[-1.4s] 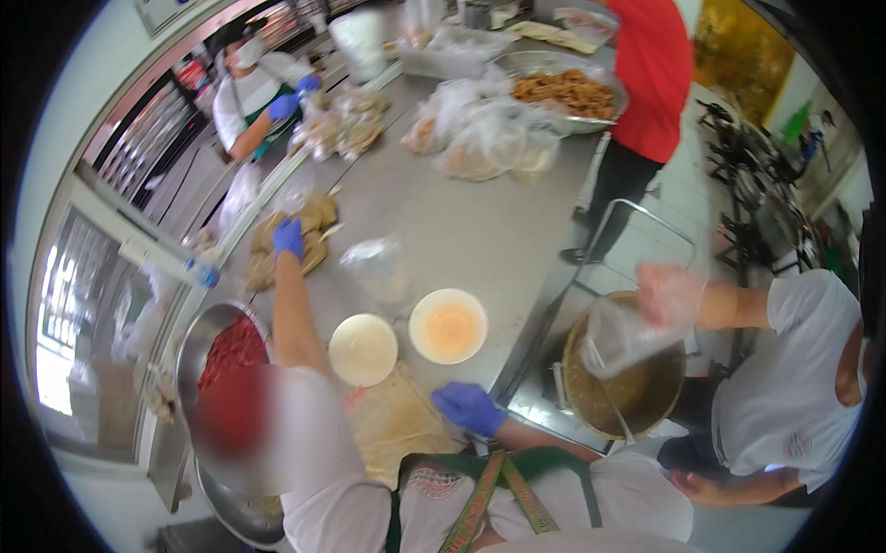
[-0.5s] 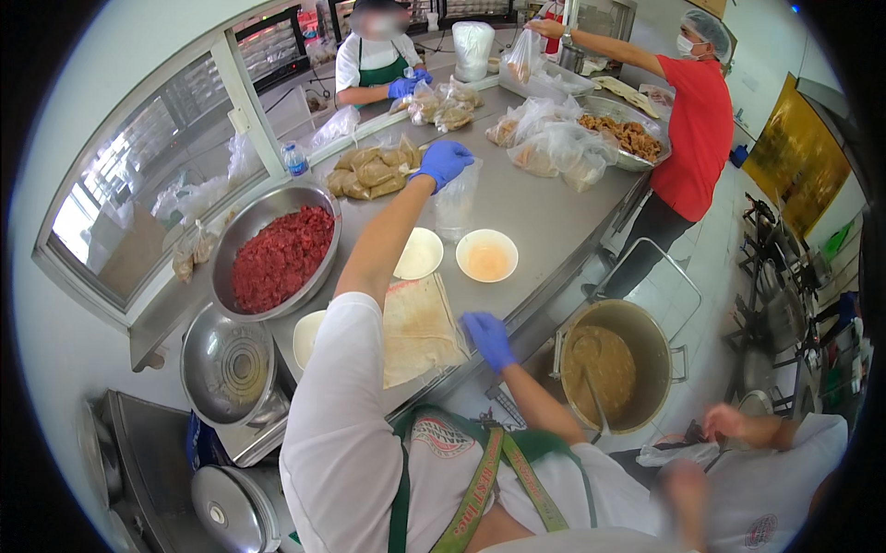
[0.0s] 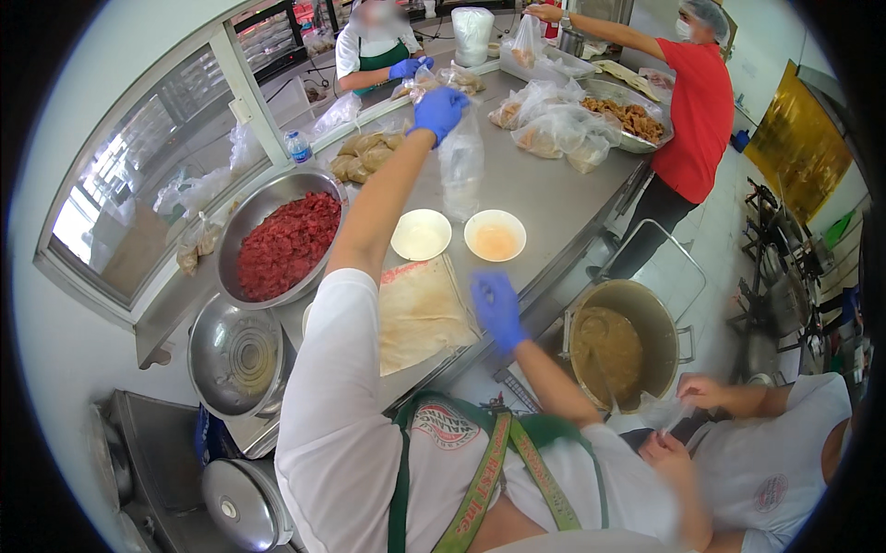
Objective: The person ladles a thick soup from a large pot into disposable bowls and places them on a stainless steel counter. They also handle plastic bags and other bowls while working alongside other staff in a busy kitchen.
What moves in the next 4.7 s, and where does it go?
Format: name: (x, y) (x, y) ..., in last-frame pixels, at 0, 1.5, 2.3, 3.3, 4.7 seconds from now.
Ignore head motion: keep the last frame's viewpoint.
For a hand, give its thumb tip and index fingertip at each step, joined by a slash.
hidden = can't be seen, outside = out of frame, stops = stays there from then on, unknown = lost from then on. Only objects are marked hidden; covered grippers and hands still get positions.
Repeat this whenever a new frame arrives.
long metal ladle: (605, 380) (605, 380) (605, 380) (605, 380) (624, 362)
small clear plastic bag: (461, 142) (440, 228) (514, 230) (511, 238) (504, 242)
left hand: (470, 105)/(460, 105) (419, 216)/(430, 205) (512, 215)/(512, 209) (498, 215)/(497, 198) (507, 224)/(512, 215)
right hand: (477, 286)/(478, 274) (455, 218)/(462, 203) (526, 219)/(528, 217) (571, 279)/(572, 284) (644, 362)/(643, 360)

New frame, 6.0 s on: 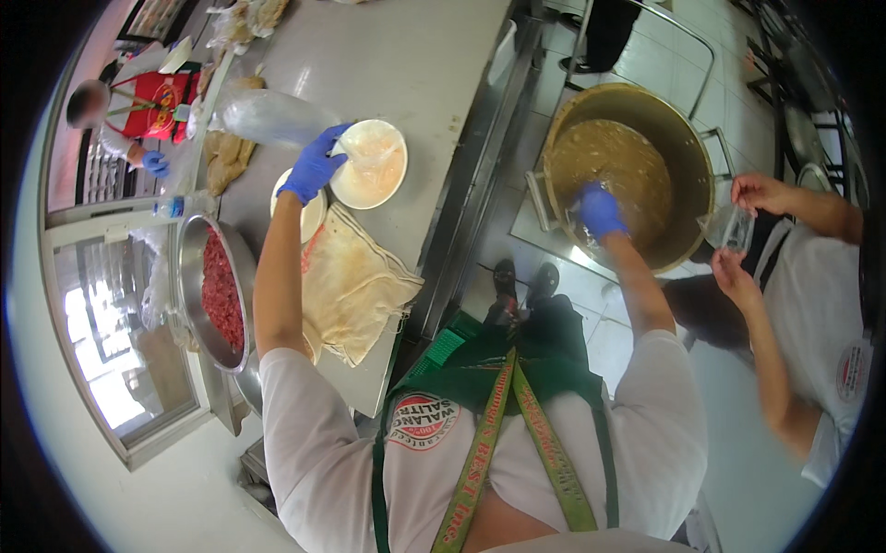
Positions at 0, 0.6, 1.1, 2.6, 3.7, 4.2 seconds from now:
round white bowl with orange-stained inside: (368, 165) (429, 148) (525, 195) (606, 186) (660, 141) (631, 140)
long metal ladle: (587, 210) (612, 177) (632, 184) (708, 197) (757, 259) (749, 226)
small clear plastic bag: (367, 156) (431, 135) (528, 189) (606, 183) (663, 136) (634, 136)
left hand: (345, 156)/(349, 130) (402, 139)/(405, 104) (498, 172)/(511, 156) (585, 164)/(582, 164) (632, 109)/(633, 107) (600, 112)/(605, 108)
right hand: (577, 200)/(582, 194) (628, 167)/(621, 168) (648, 174)/(643, 178) (742, 192)/(726, 189) (730, 308)/(746, 297) (751, 252)/(750, 238)

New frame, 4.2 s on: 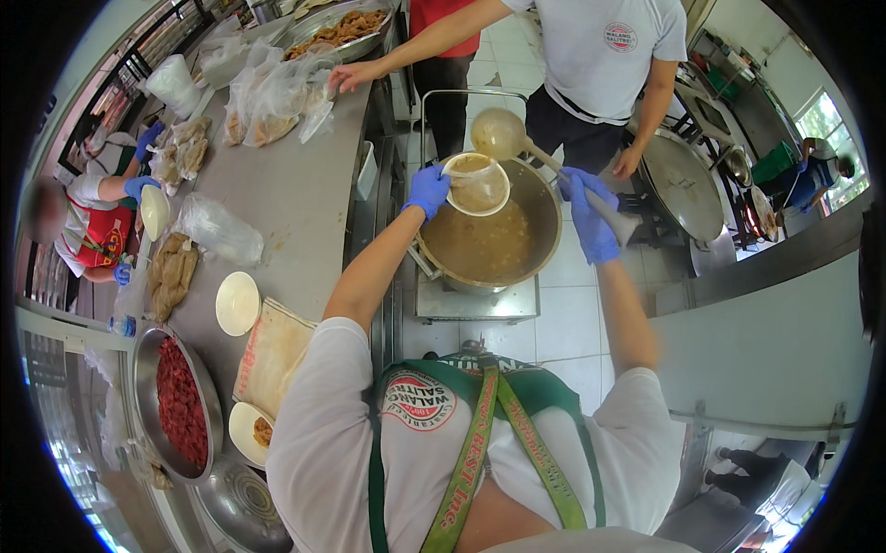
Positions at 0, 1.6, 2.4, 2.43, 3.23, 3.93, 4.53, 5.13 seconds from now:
round white bowl with orange-stained inside: (475, 185) (575, 156) (581, 150) (580, 150) (542, 155) (288, 276) (265, 276) (265, 276)
long metal ladle: (548, 162) (495, 260) stops
small clear plastic bag: (475, 180) (574, 152) (340, 114) stops
small clear plastic bag: (318, 113) (318, 113) (318, 113) (318, 113) (318, 113) (312, 127) (256, 191) (267, 254)
left hand: (445, 175)/(448, 171) (546, 139)/(547, 126) (555, 133)/(556, 133) (553, 134)/(554, 134) (511, 151)/(515, 151) (272, 293)/(272, 288) (246, 182)/(230, 173) (254, 264)/(259, 250)
right hand: (569, 181)/(564, 174) (590, 173)/(584, 167) (592, 171)/(589, 155) (591, 170)/(587, 155) (556, 175)/(549, 162) (335, 147)/(323, 144) (257, 158)/(246, 160) (269, 216)/(263, 225)

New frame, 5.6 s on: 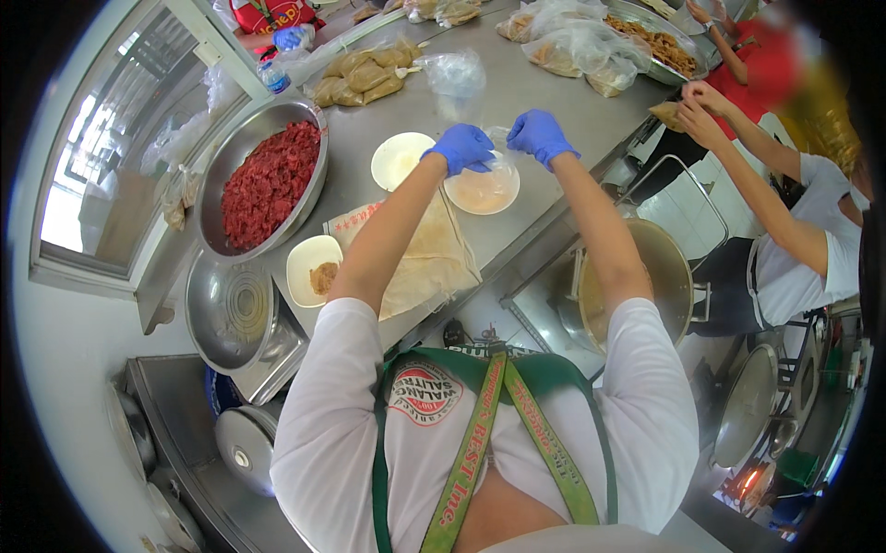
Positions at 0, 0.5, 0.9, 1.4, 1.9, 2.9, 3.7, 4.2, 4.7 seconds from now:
round white bowl with orange-stained inside: (482, 182) (482, 182) (510, 164) (497, 164) stops
long metal ladle: (607, 320) (607, 320) (607, 320) (607, 320) (607, 320) (667, 299) (621, 256) (607, 276) (600, 306)
square white bowl: (479, 137) (479, 137) (479, 137) (314, 28) (341, 60) (483, 251) (410, 274) (406, 262) (462, 267)
small clear plastic bag: (491, 160) (509, 173) (515, 158) (501, 157) stops
left hand: (490, 156)/(489, 149) (485, 155)/(480, 154) (409, 121)/(402, 111) (292, 50)/(325, 50) (300, 61)/(301, 54) (350, 226)/(371, 227) (317, 267)/(330, 258) (313, 253)/(327, 242) (345, 232)/(364, 230)
right hand: (515, 142)/(513, 136) (534, 160)/(528, 151) (541, 158)/(537, 152) (553, 134)/(539, 151) (644, 343)/(644, 335) (667, 281)/(664, 290) (614, 250)/(614, 253) (590, 287)/(593, 282) (592, 313)/(593, 307)

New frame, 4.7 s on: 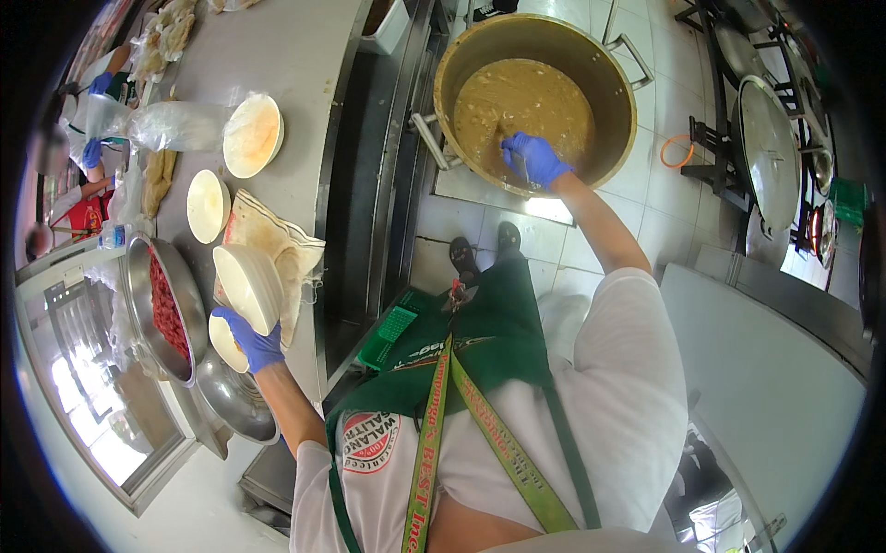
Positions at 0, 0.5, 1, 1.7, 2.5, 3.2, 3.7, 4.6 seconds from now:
long metal ladle: (508, 145) (530, 145) (540, 138) (545, 152) (563, 213) (549, 226) (544, 230) (550, 130)
square white bowl: (249, 286) (255, 278) (256, 287) (283, 266) (383, 228) (420, 199) (420, 194) (397, 121)
left hand: (213, 304)/(233, 279) (213, 297)/(230, 268) (218, 305)/(238, 281) (237, 279)/(264, 252) (308, 226)/(337, 199) (342, 187)/(369, 180) (369, 184)/(361, 166) (331, 110)/(369, 111)
right hand: (510, 157)/(505, 150) (533, 136)/(530, 139) (548, 126)/(546, 130) (563, 143)/(560, 146) (578, 247)/(574, 235) (549, 283)/(549, 265) (551, 296)/(542, 277) (594, 78)/(587, 87)

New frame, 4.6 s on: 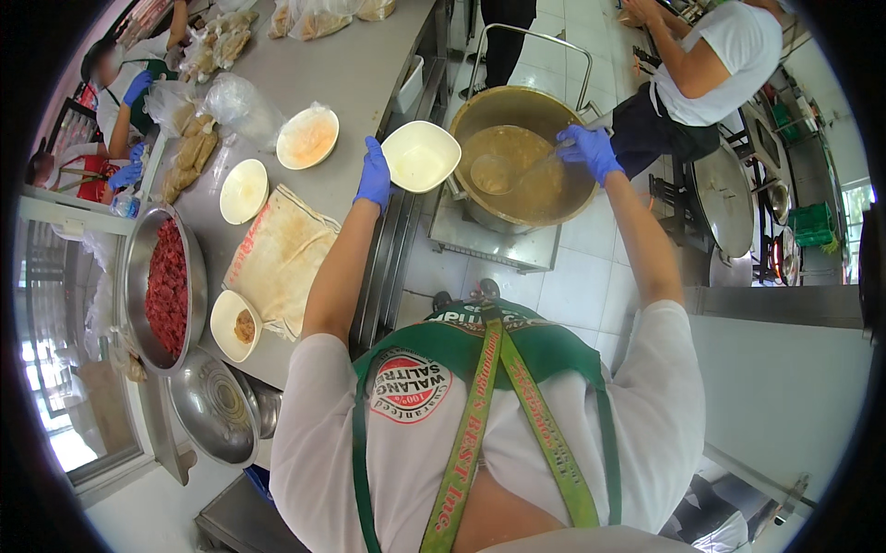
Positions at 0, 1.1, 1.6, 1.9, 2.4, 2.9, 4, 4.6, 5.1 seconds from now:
long metal ladle: (537, 163) (539, 100) (532, 144) (562, 113) (569, 143) (547, 178) (556, 184) (545, 186) (539, 181)
square white bowl: (419, 156) (467, 122) (465, 118) (467, 120) (432, 138) (388, 179) (373, 207) stops
left hand: (369, 138)/(393, 149) (419, 93)/(422, 107) (414, 90)/(425, 106) (416, 91)/(422, 104) (388, 120)/(407, 128) (334, 163)/(355, 164) (321, 198)/(345, 196) stops
right hand: (567, 127)/(563, 135) (556, 96)/(553, 91) (558, 209)/(548, 191) (613, 147)/(604, 132) (578, 162)/(575, 154) (549, 196)/(551, 189) (557, 178)/(557, 180) (560, 170)/(558, 174) (533, 177)/(536, 182)

